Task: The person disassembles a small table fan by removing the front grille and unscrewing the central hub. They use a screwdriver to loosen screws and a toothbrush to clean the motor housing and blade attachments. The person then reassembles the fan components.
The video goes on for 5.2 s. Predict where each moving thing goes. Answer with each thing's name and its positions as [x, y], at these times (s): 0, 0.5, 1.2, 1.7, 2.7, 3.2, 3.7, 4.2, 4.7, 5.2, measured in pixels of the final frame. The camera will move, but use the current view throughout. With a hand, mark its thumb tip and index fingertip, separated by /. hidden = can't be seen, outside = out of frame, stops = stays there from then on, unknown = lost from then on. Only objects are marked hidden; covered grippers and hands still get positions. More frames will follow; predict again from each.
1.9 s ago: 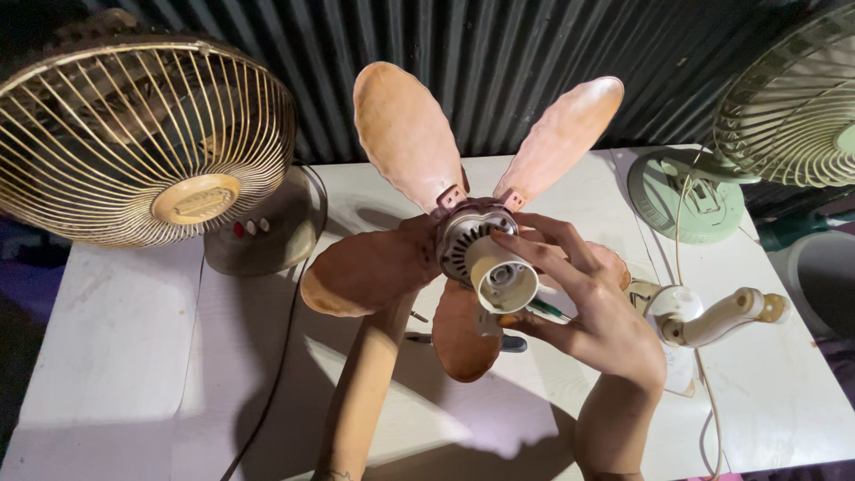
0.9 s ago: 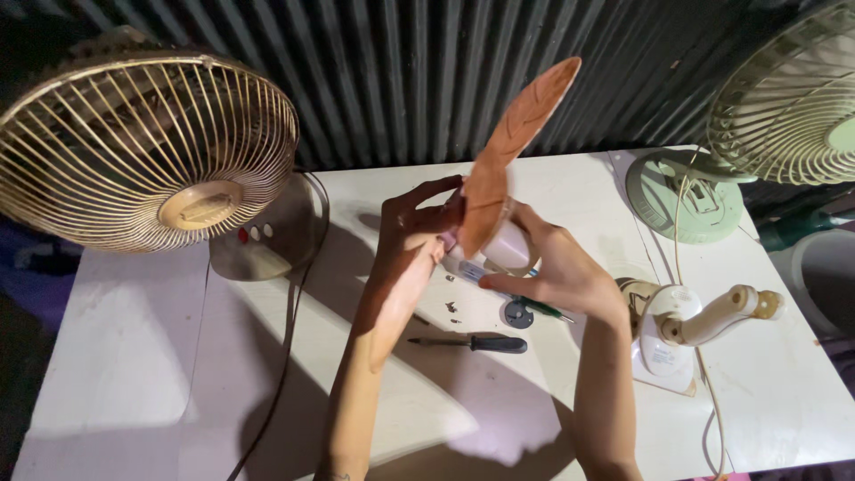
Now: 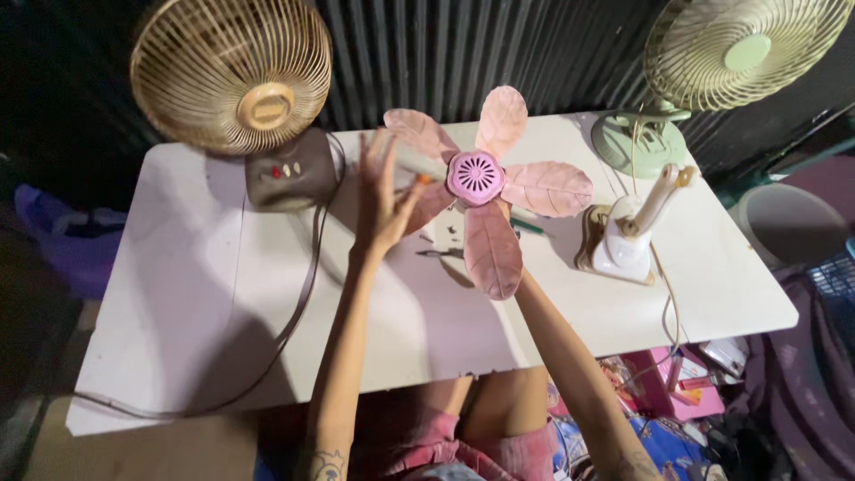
pink five-blade fan with white motor housing: [476, 178] [484, 194] [469, 228] [463, 233] [428, 234] [436, 247] [436, 250] [448, 234] [488, 172] [473, 199]
left hand: [427, 180]/[394, 138] [389, 207]/[375, 180] [450, 252]/[451, 222] [431, 241]/[425, 213] [410, 255]/[404, 226] [414, 248]/[411, 219] [420, 251]/[428, 222] [418, 253]/[415, 223] [430, 201]/[410, 158] [469, 213]/[448, 179]
right hand: [475, 222]/[485, 191] [489, 231]/[491, 207] [466, 255]/[469, 235] [465, 252]/[466, 233] [501, 270]/[544, 244] [412, 287]/[444, 225] [413, 277]/[447, 226] [419, 260]/[460, 206] [524, 184]/[508, 159] [503, 207]/[476, 190]

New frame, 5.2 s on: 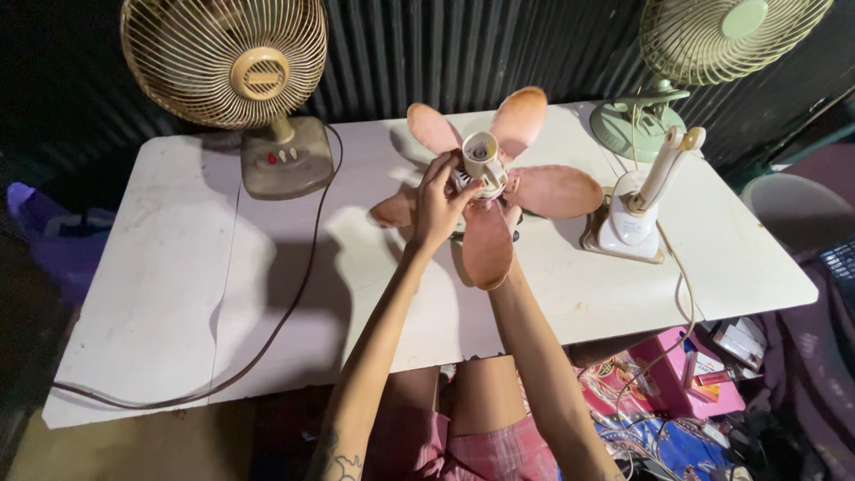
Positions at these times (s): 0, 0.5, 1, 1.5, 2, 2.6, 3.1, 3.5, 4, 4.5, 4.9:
pink five-blade fan with white motor housing: [481, 176] [476, 164] [488, 161] [475, 155] [431, 169] [434, 175] [433, 174] [433, 174] [434, 174] [428, 168] [432, 179]
left hand: [478, 184]/[457, 154] [484, 185]/[457, 147] [495, 179]/[471, 151] [485, 172]/[455, 132] [445, 186]/[410, 157] [447, 190]/[409, 154] [446, 186]/[408, 154] [447, 187]/[409, 153] [448, 187]/[410, 154] [436, 183]/[411, 154] [437, 192]/[418, 167]
right hand: [510, 188]/[483, 172] [505, 184]/[478, 165] [512, 178]/[495, 172] [505, 170]/[475, 154] [460, 167]/[429, 162] [459, 164]/[427, 160] [462, 167]/[428, 165] [464, 169]/[429, 167] [469, 165]/[433, 165] [550, 140]/[511, 145] [457, 203]/[471, 144]

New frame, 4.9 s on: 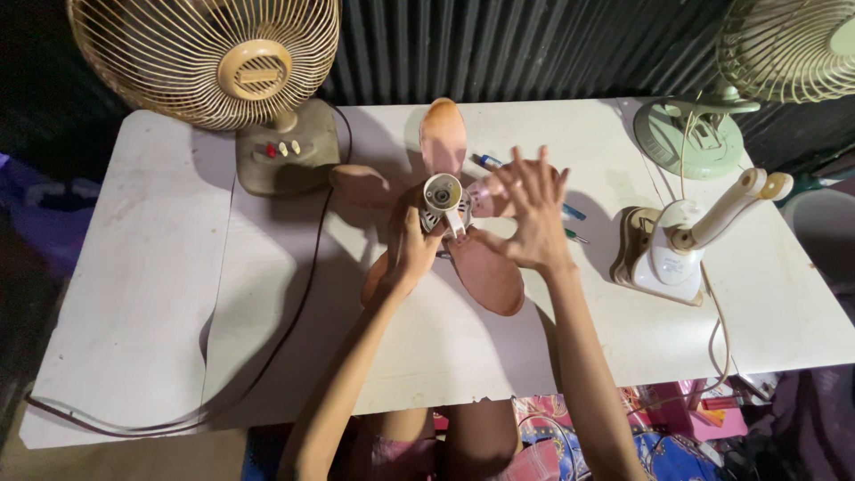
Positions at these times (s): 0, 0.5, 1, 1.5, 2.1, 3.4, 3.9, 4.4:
pink five-blade fan with white motor housing: [445, 204] [433, 206] [434, 208] [437, 212] [436, 217] [448, 227] stops
black-handled screwdriver: [490, 279] [490, 279] [488, 204] [469, 118] [518, 148] [504, 131] [485, 143] [475, 127]
left hand: [449, 217]/[429, 186] [438, 219]/[416, 195] [439, 221]/[422, 188] [386, 204]/[368, 175] [359, 196]/[336, 178] stops
right hand: [472, 236]/[496, 166] [531, 252]/[527, 223] [546, 235]/[548, 226] [558, 131]/[555, 137] [612, 161]/[594, 165] [637, 204]/[639, 180] [579, 246]/[587, 216] [606, 218]/[610, 183]

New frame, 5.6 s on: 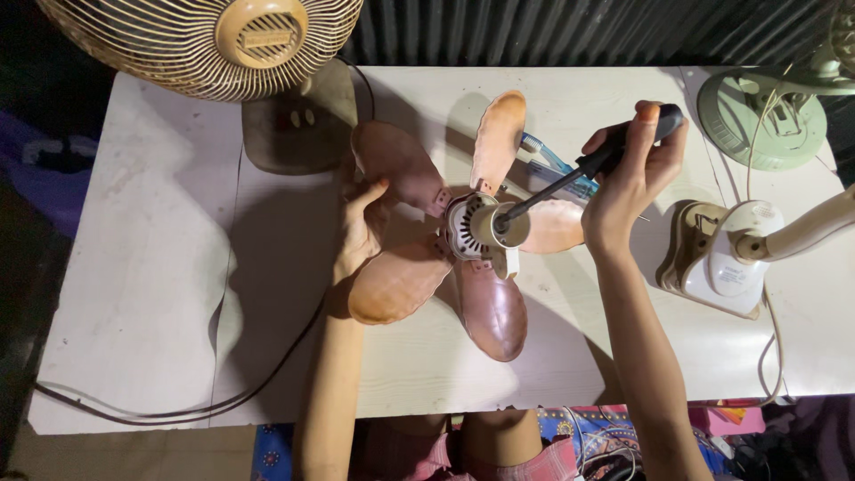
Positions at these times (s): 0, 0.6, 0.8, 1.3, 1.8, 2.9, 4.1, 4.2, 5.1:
black-handled screwdriver: [588, 167] [584, 166] [578, 166] [594, 164] [577, 167] [575, 169] [596, 211] [596, 214] [602, 215]
left hand: [394, 179]/[373, 143] [386, 178]/[368, 144] [387, 178]/[372, 149] [390, 184]/[380, 172] [385, 183]/[362, 150] [389, 187]/[366, 151] [361, 176]/[338, 151] [428, 215]/[395, 156] [469, 265]/[483, 179]
right hand: [653, 110]/[632, 116] [645, 112]/[625, 121] [636, 113]/[619, 130] [661, 112]/[639, 107] [637, 113]/[617, 113] [637, 126]/[614, 124] [583, 182]/[604, 172] [587, 180]/[607, 172] [596, 178]/[608, 176]

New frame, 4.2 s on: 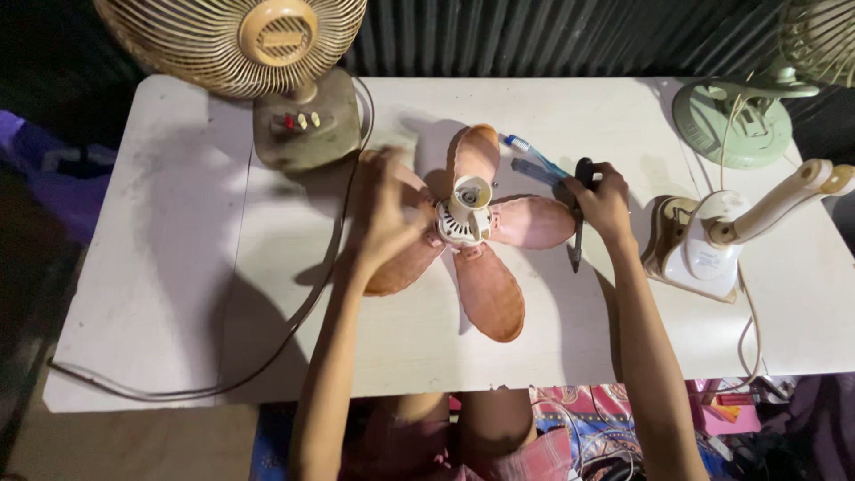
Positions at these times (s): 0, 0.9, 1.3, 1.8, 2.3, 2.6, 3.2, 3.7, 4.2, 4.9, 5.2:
pink five-blade fan with white motor housing: [464, 219] [471, 217] [473, 216] [473, 208] [476, 177] [483, 173] [487, 170] [482, 168] [453, 170] [418, 201] [419, 206]
black-handled screwdriver: [581, 210] [595, 211] [594, 212] [595, 214] [604, 225] [574, 222] [571, 213] [603, 189] [600, 167] [528, 206] [528, 206]
left hand: [425, 205]/[396, 149] [463, 251]/[475, 171] [468, 250]/[465, 177] [467, 239]/[461, 156] [463, 199]/[469, 127] [466, 193]/[477, 105] [480, 193]/[473, 120] [488, 173]/[475, 116] [467, 187]/[434, 117] [432, 224]/[410, 168] [434, 230]/[418, 183]
right hand: [571, 178]/[590, 171] [578, 175]/[590, 174] [577, 175]/[590, 175] [580, 175]/[589, 177] [625, 169]/[605, 174] [596, 177]/[588, 177] [592, 175]/[583, 177] [603, 159]/[601, 163] [620, 163]/[610, 160] [603, 164]/[599, 153] [562, 175]/[562, 169]

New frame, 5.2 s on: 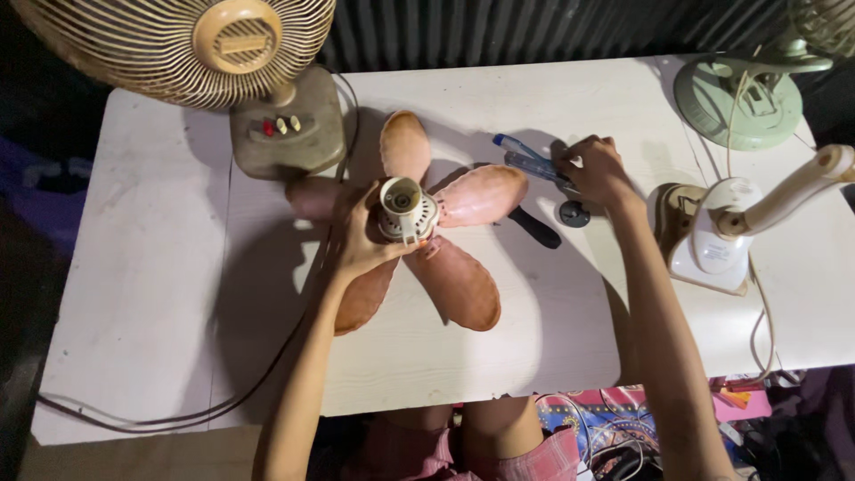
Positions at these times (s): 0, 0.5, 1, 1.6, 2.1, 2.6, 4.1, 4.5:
blue toothbrush: [542, 160] [576, 144] [491, 241] [492, 220] [492, 229] [488, 239] [466, 272] [463, 271]
right hand: [562, 169]/[562, 162] [589, 166]/[593, 162] [528, 250]/[521, 238] [528, 220]/[522, 210] [525, 232]/[521, 225] [520, 247]/[517, 240] [481, 320]/[488, 286] [478, 324]/[486, 288]

